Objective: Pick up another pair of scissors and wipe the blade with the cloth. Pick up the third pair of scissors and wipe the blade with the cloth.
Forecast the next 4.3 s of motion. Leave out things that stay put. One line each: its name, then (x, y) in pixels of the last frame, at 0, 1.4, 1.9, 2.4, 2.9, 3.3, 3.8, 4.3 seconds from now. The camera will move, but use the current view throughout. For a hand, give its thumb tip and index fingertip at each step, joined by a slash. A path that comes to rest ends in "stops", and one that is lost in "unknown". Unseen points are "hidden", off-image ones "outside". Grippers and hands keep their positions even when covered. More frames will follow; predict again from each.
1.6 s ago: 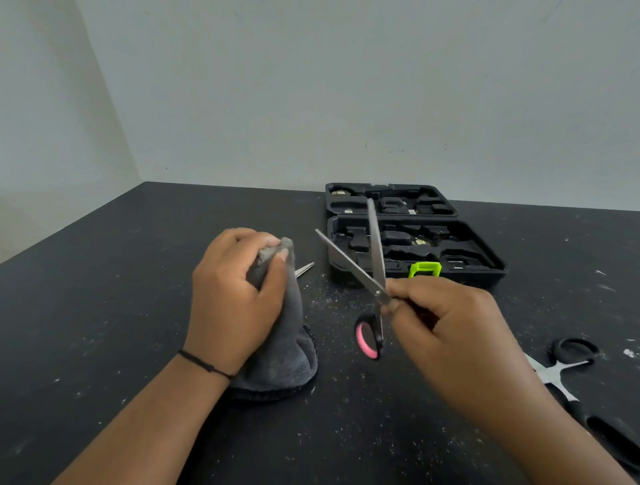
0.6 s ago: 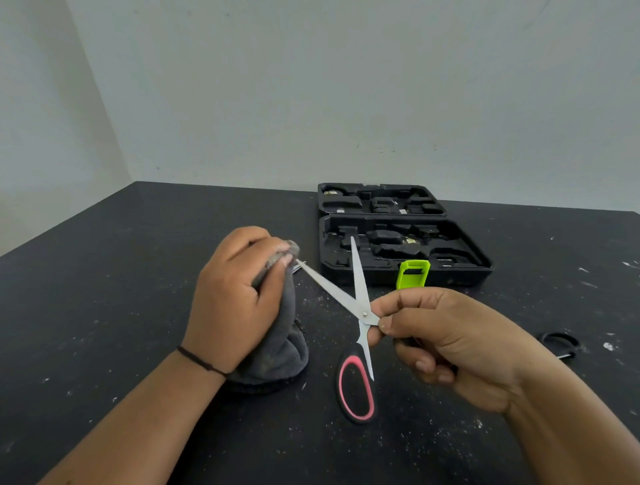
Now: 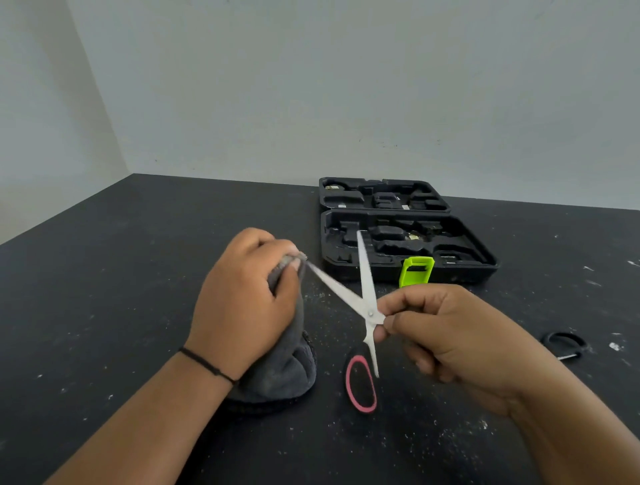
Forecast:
pink-handled scissors: (371, 317) (341, 327) (318, 323) stops
black-handled scissors: (563, 350) (563, 350) (563, 350) (567, 366) (571, 380) (515, 365) (461, 323) (421, 272)
grey cloth: (284, 355) (208, 352) (224, 329) (564, 398) outside outside outside (618, 393)
left hand: (289, 261)/(297, 259) (242, 247)/(244, 248) (209, 239)/(218, 220) (499, 244)/(495, 239) outside/(603, 456) (518, 409)/(504, 357) (468, 355)/(438, 307) (418, 299)/(438, 287)
right hand: (385, 322)/(369, 319) (346, 306)/(333, 308) (307, 280)/(308, 304) (592, 294)/(551, 293) outside outside outside outside/(612, 294)

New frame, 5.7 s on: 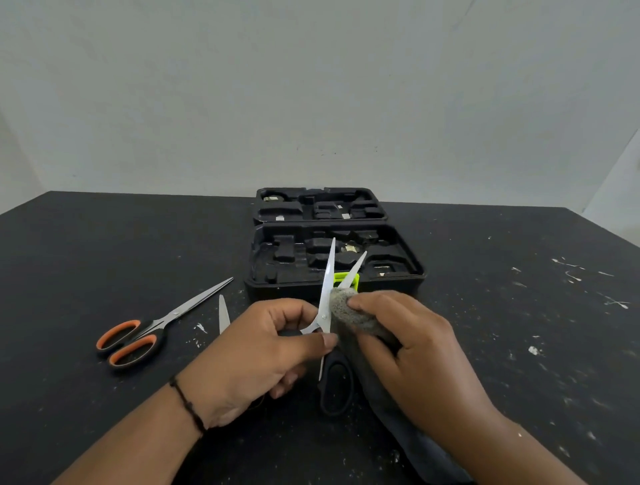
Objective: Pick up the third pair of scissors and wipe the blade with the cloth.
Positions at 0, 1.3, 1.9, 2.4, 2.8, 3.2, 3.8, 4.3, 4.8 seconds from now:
black-handled scissors: (324, 318) (320, 330) (325, 328) (323, 324) (324, 328) (327, 330) (327, 335) (327, 329) (321, 330)
grey cloth: (375, 385) (393, 422) (396, 430) (398, 422) (405, 437) (406, 431) (412, 443) (405, 418) (358, 348)
left hand: (336, 340)/(331, 338) (330, 333)/(314, 343) (328, 328)/(316, 340) (324, 323)/(312, 336) (330, 332)/(316, 337) (329, 341)/(320, 337) (331, 343)/(322, 338) (327, 339)/(317, 335) (325, 340)/(312, 334)
right hand: (361, 321)/(342, 293) (369, 335)/(349, 314) (358, 328)/(343, 314) (373, 324)/(353, 305) (366, 331)/(343, 317) (373, 326)/(347, 316) (359, 338)/(336, 321) (374, 314)/(359, 293) (354, 334)/(341, 309)

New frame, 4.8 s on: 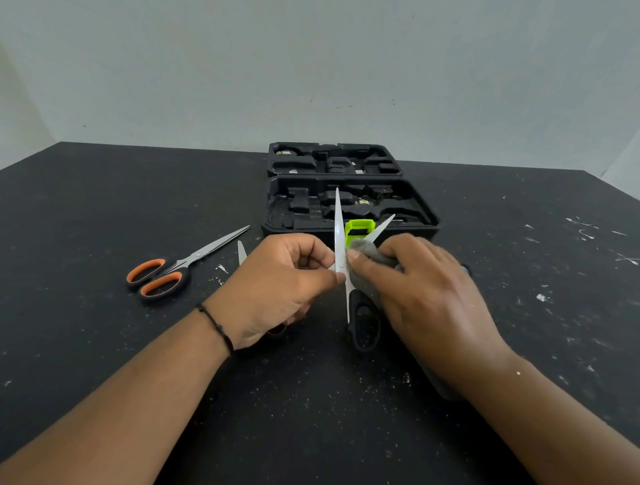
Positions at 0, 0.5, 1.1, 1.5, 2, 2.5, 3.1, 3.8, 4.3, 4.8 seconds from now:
black-handled scissors: (341, 267) (346, 269) (346, 270) (349, 275) (348, 273) (345, 266) (350, 275) (356, 273) (353, 263) (353, 260)
grey cloth: (375, 285) (417, 342) (418, 340) (429, 339) (428, 347) (368, 265) (436, 336) (456, 363) (490, 325) (379, 247)
left hand: (344, 277)/(332, 270) (346, 278)/(337, 274) (346, 279)/(338, 275) (349, 284)/(341, 279) (349, 283)/(340, 281) (347, 274)/(338, 273) (353, 283)/(345, 284) (356, 277)/(354, 279) (356, 272)/(350, 274) (354, 273)/(340, 274)
right hand: (371, 272)/(360, 249) (395, 249)/(379, 233) (393, 252)/(376, 234) (411, 240)/(391, 228) (400, 248)/(381, 236) (380, 263)/(364, 248) (419, 238)/(408, 226) (394, 250)/(360, 245) (452, 205)/(422, 203) (384, 255)/(365, 237)

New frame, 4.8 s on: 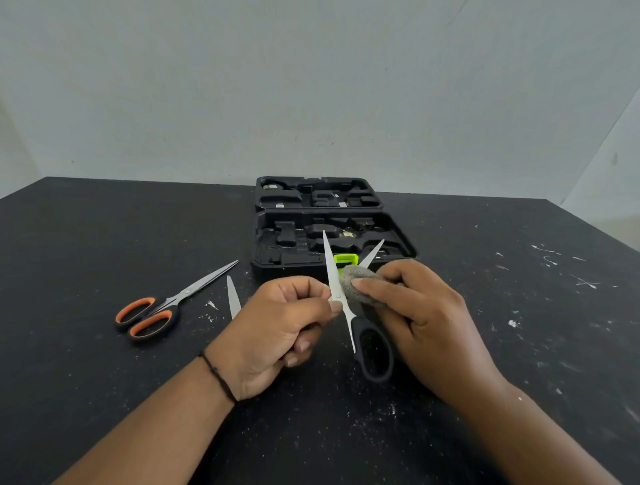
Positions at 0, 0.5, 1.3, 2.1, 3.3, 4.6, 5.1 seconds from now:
black-handled scissors: (338, 297) (344, 300) (345, 272) (352, 264) (371, 276) (377, 299) (380, 289)
grey cloth: (361, 285) (400, 310) (381, 368) (341, 342) (354, 361) (333, 376) (332, 349)
left hand: (339, 309)/(326, 311) (353, 321)/(332, 317) (346, 287)/(356, 286) (321, 248)/(340, 272) (355, 294)/(367, 280) (357, 299)/(369, 291) (344, 285)/(347, 267)
right hand: (366, 293)/(348, 275) (402, 257)/(391, 245) (352, 262)/(337, 273) (357, 272)/(349, 281) (374, 296)/(357, 305) (394, 309)/(373, 321) (393, 296)/(375, 310)

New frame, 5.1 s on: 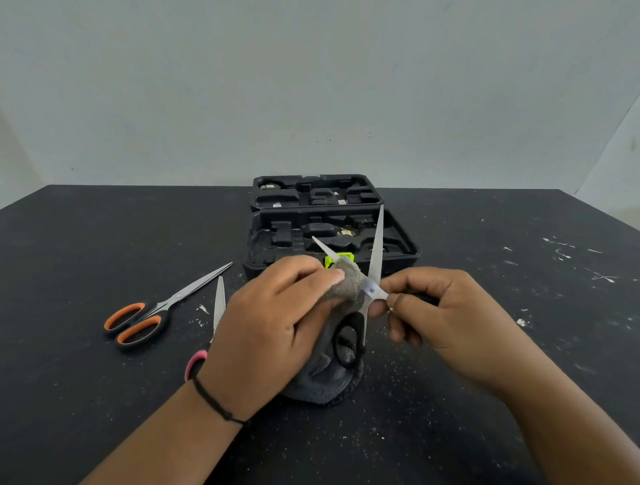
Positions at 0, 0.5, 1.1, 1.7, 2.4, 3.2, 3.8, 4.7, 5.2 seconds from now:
black-handled scissors: (371, 289) (363, 286) (367, 293) (366, 295) (367, 290) (366, 295) (364, 299) stops
grey cloth: (320, 355) (336, 373) (321, 373) (319, 356) (319, 348) (324, 370) (314, 338) (337, 314) (345, 295)
left hand: (332, 286)/(336, 267) (351, 300)/(362, 288) (341, 287)/(353, 277) (338, 286)/(349, 275) (335, 281)/(341, 269) (346, 293)/(351, 278) (324, 273)/(331, 263) (345, 296)/(355, 283) (350, 304)/(360, 290)
right hand: (387, 297)/(366, 312) (372, 301)/(355, 313) (378, 300)/(359, 314) (382, 303)/(362, 317) (384, 296)/(364, 308) (381, 304)/(363, 320) (381, 306)/(362, 322) (377, 305)/(360, 320) (376, 313)/(356, 321)

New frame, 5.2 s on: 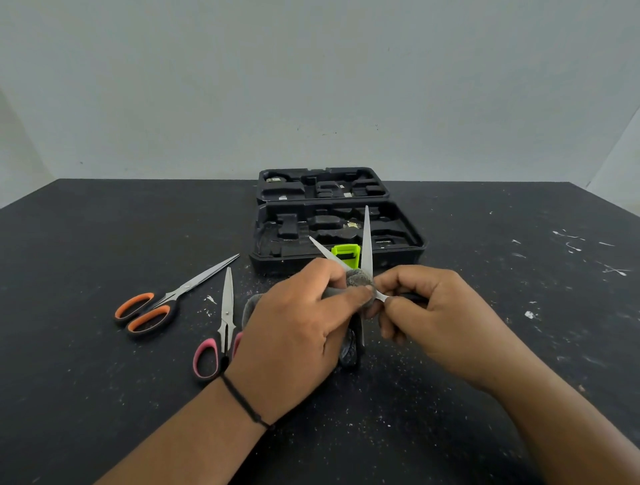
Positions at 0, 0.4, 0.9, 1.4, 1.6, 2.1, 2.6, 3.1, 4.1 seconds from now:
black-handled scissors: (371, 290) (375, 288) (373, 294) (372, 291) (371, 294) (377, 284) (361, 281) (378, 286) (373, 288)
grey cloth: (352, 285) (348, 302) (318, 320) (324, 325) (309, 321) (301, 312) (328, 335) (293, 317) (302, 317)
left hand: (357, 294)/(367, 280) (353, 290)/(362, 276) (322, 264)/(328, 253) (330, 272)/(336, 262) (310, 261)/(318, 249) (296, 248)/(299, 233) (337, 272)/(343, 266) (276, 250)/(288, 241) (297, 257)/(308, 240)
right hand: (384, 303)/(363, 310) (386, 302)/(368, 313) (389, 307)/(369, 317) (388, 306)/(368, 314) (391, 304)/(367, 316) (393, 296)/(372, 306) (388, 309)/(395, 326) (397, 299)/(398, 328) (393, 303)/(370, 304)

